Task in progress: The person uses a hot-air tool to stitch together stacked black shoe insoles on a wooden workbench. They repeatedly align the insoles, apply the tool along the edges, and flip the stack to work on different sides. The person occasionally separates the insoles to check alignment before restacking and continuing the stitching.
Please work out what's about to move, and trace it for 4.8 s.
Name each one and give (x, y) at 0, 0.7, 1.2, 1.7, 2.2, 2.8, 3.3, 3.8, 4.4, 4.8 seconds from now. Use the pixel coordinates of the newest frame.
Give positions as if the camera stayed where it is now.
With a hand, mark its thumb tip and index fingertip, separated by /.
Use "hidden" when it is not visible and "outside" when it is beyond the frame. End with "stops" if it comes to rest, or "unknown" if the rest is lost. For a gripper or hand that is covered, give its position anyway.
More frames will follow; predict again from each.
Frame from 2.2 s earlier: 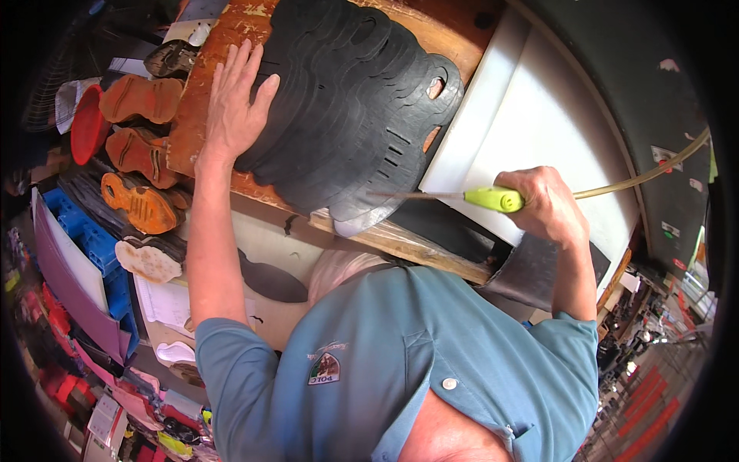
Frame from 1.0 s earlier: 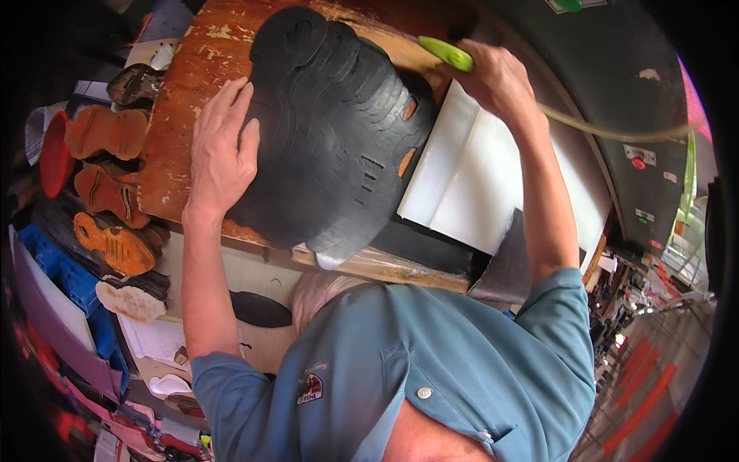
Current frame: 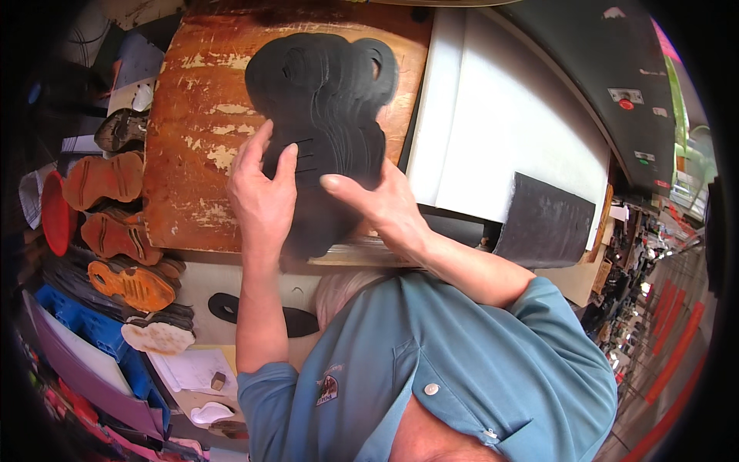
stack of black insoles: (321, 133) (333, 182) (313, 104) (334, 149) (301, 159) (306, 256) (318, 253) (321, 257) (292, 244) (267, 213)
left hand: (290, 147)/(269, 126) (283, 166)/(311, 144) (299, 198)/(270, 143) (304, 195)/(289, 151) (165, 232)/(149, 204) (275, 236)/(290, 184) (296, 230)/(286, 192) (298, 229)/(297, 184) (257, 213)/(287, 161) (215, 243)/(235, 198)
right hand: (326, 180)/(336, 154) (349, 181)/(334, 156) (384, 190)/(471, 76) (341, 162)/(328, 132) (339, 192)/(340, 153) (330, 269)/(301, 235) (366, 226)/(336, 241) (369, 214)/(331, 234) (300, 217)/(283, 204) (304, 36)/outside

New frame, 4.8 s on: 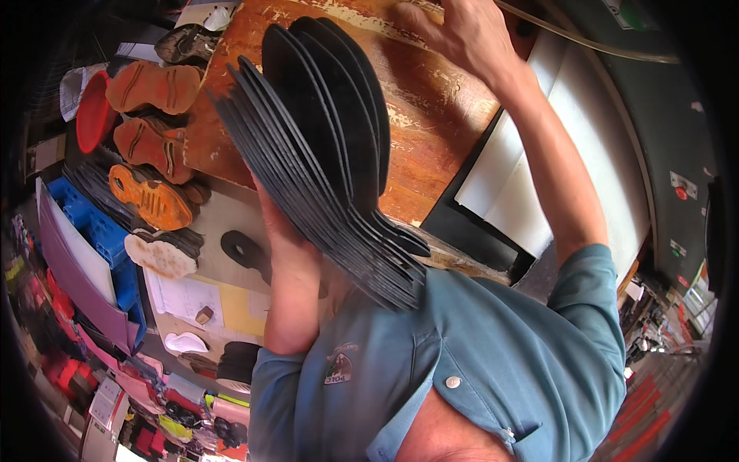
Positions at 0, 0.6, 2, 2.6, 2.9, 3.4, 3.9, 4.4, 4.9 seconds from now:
stack of black insoles: (318, 167) (298, 150) (277, 152) (266, 173) (245, 195) (251, 172) (247, 160) (245, 145) (256, 135)
green air gun with hose: hidden hidden (573, 207) (546, 209) (555, 207) (505, 247) (522, 208) (513, 209) (529, 151)
left hand: (253, 181)/(288, 143) (228, 167)/(261, 129) (221, 181)/(247, 130) (220, 180)/(247, 133) (197, 166)/(210, 121) (200, 178)/(218, 130) (180, 169)/(194, 132) (186, 165)/(175, 130) (187, 175)/(203, 131)
right hand: (411, 8)/outside outside (541, 219)/(551, 202) (519, 216)/(539, 210) (526, 220)/(534, 207) (519, 244)/(514, 234) (512, 221)/(512, 208) (487, 222)/(501, 211) (499, 177)/(496, 151)

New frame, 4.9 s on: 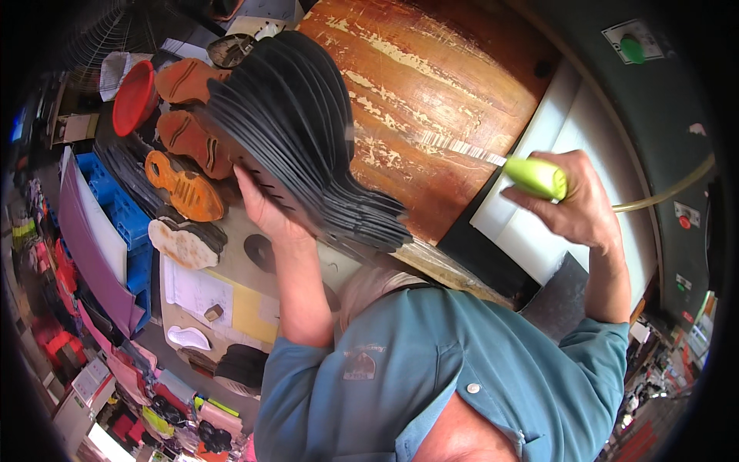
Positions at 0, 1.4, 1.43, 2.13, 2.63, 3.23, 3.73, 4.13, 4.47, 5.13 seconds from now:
stack of black insoles: (300, 144) (287, 156) (287, 162) (264, 192) (262, 188) (280, 125) (366, 162) (360, 160) (357, 162) (373, 213)
green air gun with hose: (535, 177) (528, 236) (525, 242) (527, 234) (533, 223) (475, 184) (391, 142) stops
left hand: (232, 168)/(253, 132) (229, 177)/(246, 135) (230, 178)/(247, 136) (213, 172)/(218, 133) (216, 187)/(225, 156) (219, 164)/(228, 122) (364, 188)/(349, 129) (362, 193)/(331, 141) (371, 212)/(321, 177) (322, 258)/(337, 220)
right hand: (508, 199)/(507, 176) (505, 246)/(517, 236) (506, 247)/(517, 237) (510, 251)/(517, 240) (507, 239)/(516, 229) (479, 201)/(494, 105) (400, 113)/(395, 105) (376, 169)/(397, 101) (379, 229)/(415, 135) (425, 195)/(388, 157)

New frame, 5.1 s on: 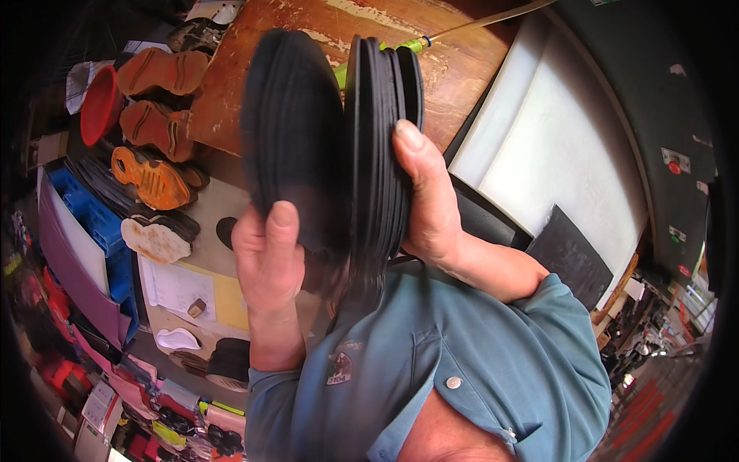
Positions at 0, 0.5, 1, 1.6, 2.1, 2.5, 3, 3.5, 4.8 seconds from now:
stack of black insoles: (335, 156) (310, 170) (273, 161) (306, 225) (314, 274) (290, 259) (292, 249) (255, 243) (206, 264)
green air gun with hose: (398, 53) (398, 53) (398, 53) (398, 53) (398, 53) (398, 53) (398, 53) (398, 53) (341, 282)
left hand: (282, 213)/(298, 174) (230, 222)/(248, 173) (315, 243)/(300, 185) (264, 288)/(264, 232) (232, 316)/(262, 237) (240, 284)/(248, 228) (261, 272)/(263, 230) (224, 287)/(223, 239) (187, 309)/(180, 275)
right hand: (389, 122)/(348, 97) (412, 113)/(342, 121) (263, 177)/(326, 98) (417, 124)/(329, 138) (444, 99)/(325, 136) (281, 190)/(270, 142) (324, 158)/(287, 166) (320, 83)/(316, 40) (403, 252)/(362, 238)

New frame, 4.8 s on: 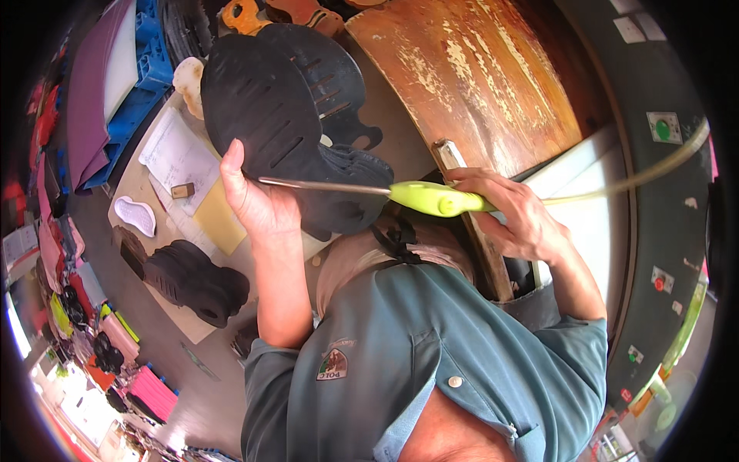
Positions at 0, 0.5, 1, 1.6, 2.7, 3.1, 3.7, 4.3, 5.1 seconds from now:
stack of black insoles: (283, 121) (308, 99) (339, 85) (332, 89) (325, 93) (323, 100) (381, 108) (378, 128) (350, 110)
green air gun with hose: (436, 199) (500, 234) (535, 216) (533, 199) (524, 215) (514, 227) (550, 64) stops
left hand: (228, 143)/(239, 116) (258, 109)/(268, 84) (263, 84)/(293, 47) (251, 98)/(292, 55) (266, 98)/(279, 73) (274, 105)/(290, 84) (345, 118)/(354, 97) (320, 138)/(348, 117) (334, 125)/(342, 108)
right hand: (477, 215)/(458, 183) (508, 238)/(513, 221) (520, 236)/(532, 226) (523, 210)/(536, 203) (514, 232)/(525, 224) (513, 236)/(520, 220) (413, 195)/(443, 146) (441, 128)/(453, 103) (362, 185)/(405, 104)

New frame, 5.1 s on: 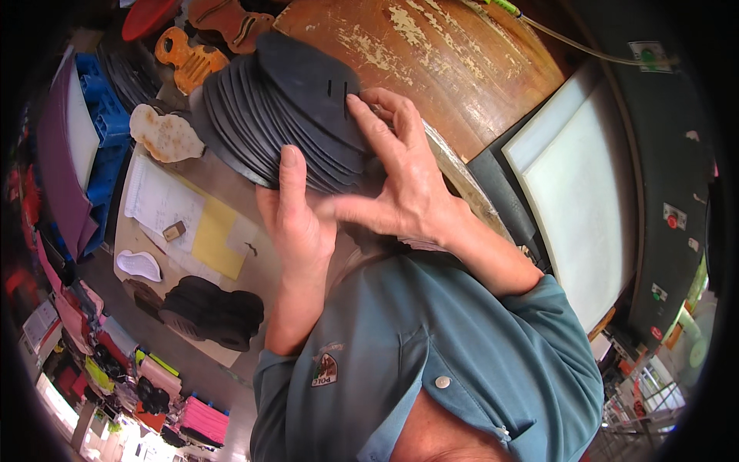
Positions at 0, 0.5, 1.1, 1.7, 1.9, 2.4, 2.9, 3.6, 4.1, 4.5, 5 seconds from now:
stack of black insoles: (294, 121) (327, 142) (349, 138) (295, 121) (313, 120) (336, 134) (347, 127) (364, 124) (363, 104) (338, 108) (327, 124)
left hand: (280, 145)/(290, 118) (219, 176)/(247, 130) (205, 189)/(238, 130) (263, 158)/(279, 141) (267, 154)/(279, 128) (215, 174)/(253, 125) (191, 189)/(218, 141) (282, 247)/(263, 221) (410, 217)/(360, 141) (307, 161)/(295, 113) (217, 178)/(268, 109)
right hand: (329, 196)/(351, 97) (429, 125)/(372, 97) (445, 119)/(376, 113) (334, 237)/(359, 88) (339, 199)/(348, 104) (408, 165)/(359, 144) (420, 157)/(371, 122) (465, 184)/(375, 160) (368, 219)/(374, 102) (360, 204)/(371, 84) (388, 150)/(377, 89)

